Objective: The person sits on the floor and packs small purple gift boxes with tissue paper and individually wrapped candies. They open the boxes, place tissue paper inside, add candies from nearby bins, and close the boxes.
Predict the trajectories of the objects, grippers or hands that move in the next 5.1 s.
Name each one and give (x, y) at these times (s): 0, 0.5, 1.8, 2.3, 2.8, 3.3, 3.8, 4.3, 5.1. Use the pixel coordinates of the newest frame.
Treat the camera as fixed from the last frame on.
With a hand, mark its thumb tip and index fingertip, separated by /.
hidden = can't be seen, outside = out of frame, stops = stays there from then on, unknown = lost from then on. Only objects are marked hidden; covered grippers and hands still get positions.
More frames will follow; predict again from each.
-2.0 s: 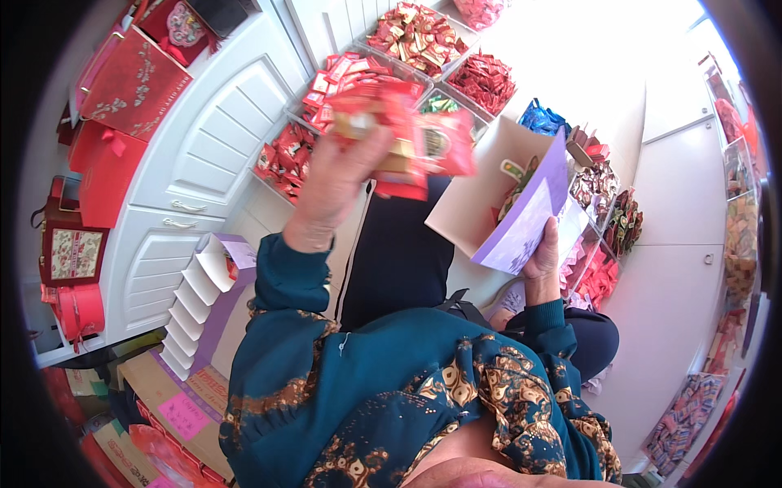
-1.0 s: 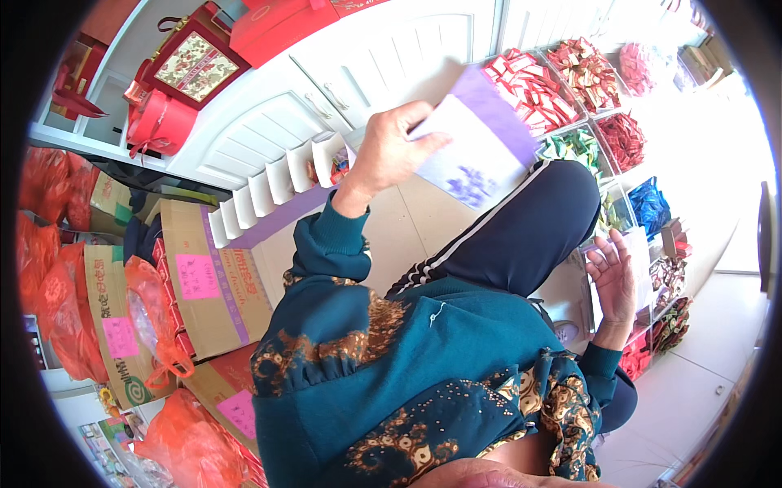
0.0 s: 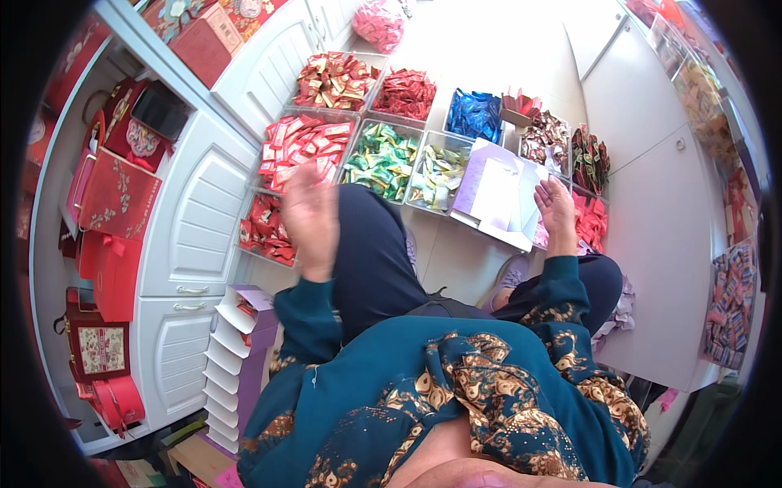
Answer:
purple gift box: (501, 192) (499, 194) (490, 213) (494, 215) (500, 220) (532, 226) (519, 250) (512, 257) (516, 271)
left hand: (326, 190)/(310, 170) (482, 205)/(457, 182) (452, 186)/(459, 180) (454, 184)/(463, 173) (473, 193)/(438, 154) (482, 201)/(473, 187) (502, 234)/(491, 183) (505, 193)/(500, 199) (513, 218)/(514, 219)
right hand: (551, 181)/(549, 178) (520, 205)/(530, 207) (549, 213)/(551, 196) (549, 210)/(554, 191) (517, 246)/(519, 227) (552, 266)/(554, 248) (574, 223)/(565, 195) (570, 214)/(558, 213) (558, 243)/(555, 242)

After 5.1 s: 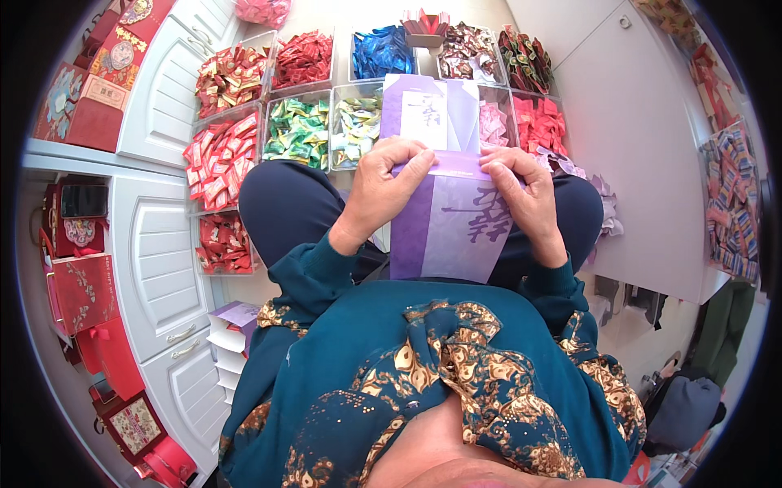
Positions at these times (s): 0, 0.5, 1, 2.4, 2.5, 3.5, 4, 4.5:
purple gift box: (452, 213) (455, 207) (450, 208) (400, 83) (403, 87) (429, 115) (400, 93) (343, 48)
lilac and red wrapped candies: hidden hidden hidden (560, 129) (560, 126) (516, 80) (439, 66) (337, 65)
pink wrapped candy: hidden hidden hidden hidden hidden hidden (485, 123) (525, 75)
left hand: (424, 157)/(429, 157) (430, 205)/(421, 152) (394, 213)/(419, 133) (346, 104)/(373, 107) (349, 103)/(375, 107) (392, 122)/(393, 118) (357, 111)/(374, 113) (304, 80)/(323, 75)
right hand: (492, 169)/(488, 168) (481, 228)/(506, 172) (473, 233)/(499, 160) (561, 119)/(565, 122) (563, 113)/(567, 117) (524, 75)/(525, 61) (483, 134)/(484, 134) (524, 74)/(531, 83)

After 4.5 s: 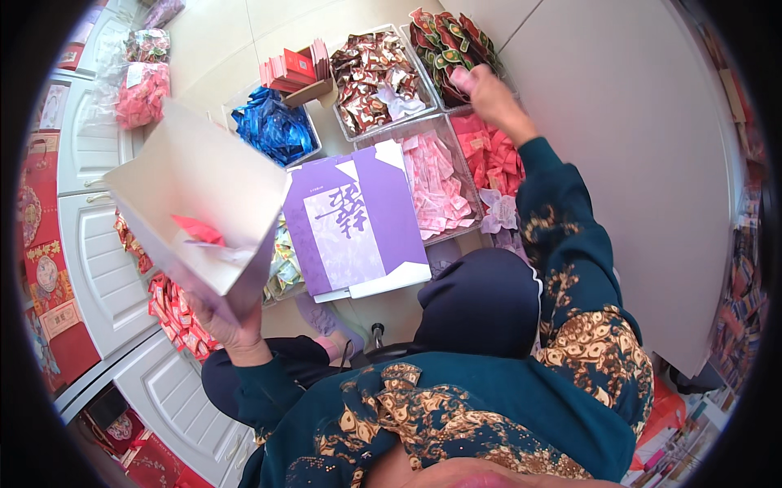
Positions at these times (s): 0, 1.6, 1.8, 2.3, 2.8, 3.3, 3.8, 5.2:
purple gift box: (202, 207) (124, 252) (129, 259) (131, 260) (133, 243) (143, 281) (147, 257) (215, 229)
red and green shaped snack packet: hidden (133, 252) (135, 253) (132, 249) (136, 223) (145, 273) (152, 252) hidden
lilac wrapped candy: (400, 101) (400, 101) (396, 99) (412, 89) (527, 178) hidden hidden hidden
left hand: (186, 298)/(202, 255) (123, 325)/(133, 291) (134, 323)/(142, 293) (135, 321)/(142, 292) (130, 310)/(141, 279) (144, 343)/(150, 312) (148, 317)/(156, 287) (201, 279)/(205, 258)
right hand: (459, 81)/(473, 85) (383, 105)/(382, 82) (403, 95)/(398, 77) (422, 83)/(422, 80) (526, 172)/(527, 160) (414, 97)/(412, 87) (397, 84)/(396, 73) (266, 43)/(273, 28)

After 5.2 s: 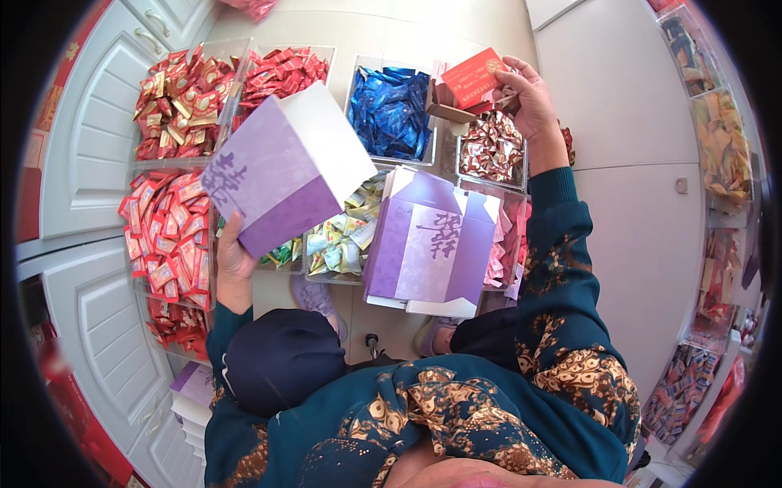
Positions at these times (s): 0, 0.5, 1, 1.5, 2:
purple gift box: (283, 168) (268, 169) (211, 179) (204, 194) (216, 202)
red and green shaped snack packet: hidden hidden (213, 173) (198, 182) hidden
brown and white wrapped candy: hidden (285, 158) (226, 205) (220, 202) hidden
small flat red packet: (474, 77) (321, 130) (199, 204) (191, 192) hidden
blue and yellow wrapped candies: hidden hidden (400, 103) (352, 187) (238, 171)
left hand: (236, 214)/(244, 191) (219, 222)/(238, 195) (176, 242)/(204, 205) (175, 253)/(190, 219) (189, 255)/(190, 230)
right hand: (497, 66)/(497, 56) (369, 95)/(358, 78) (404, 118)/(400, 107) (360, 189)/(362, 189) (243, 200)/(244, 161)

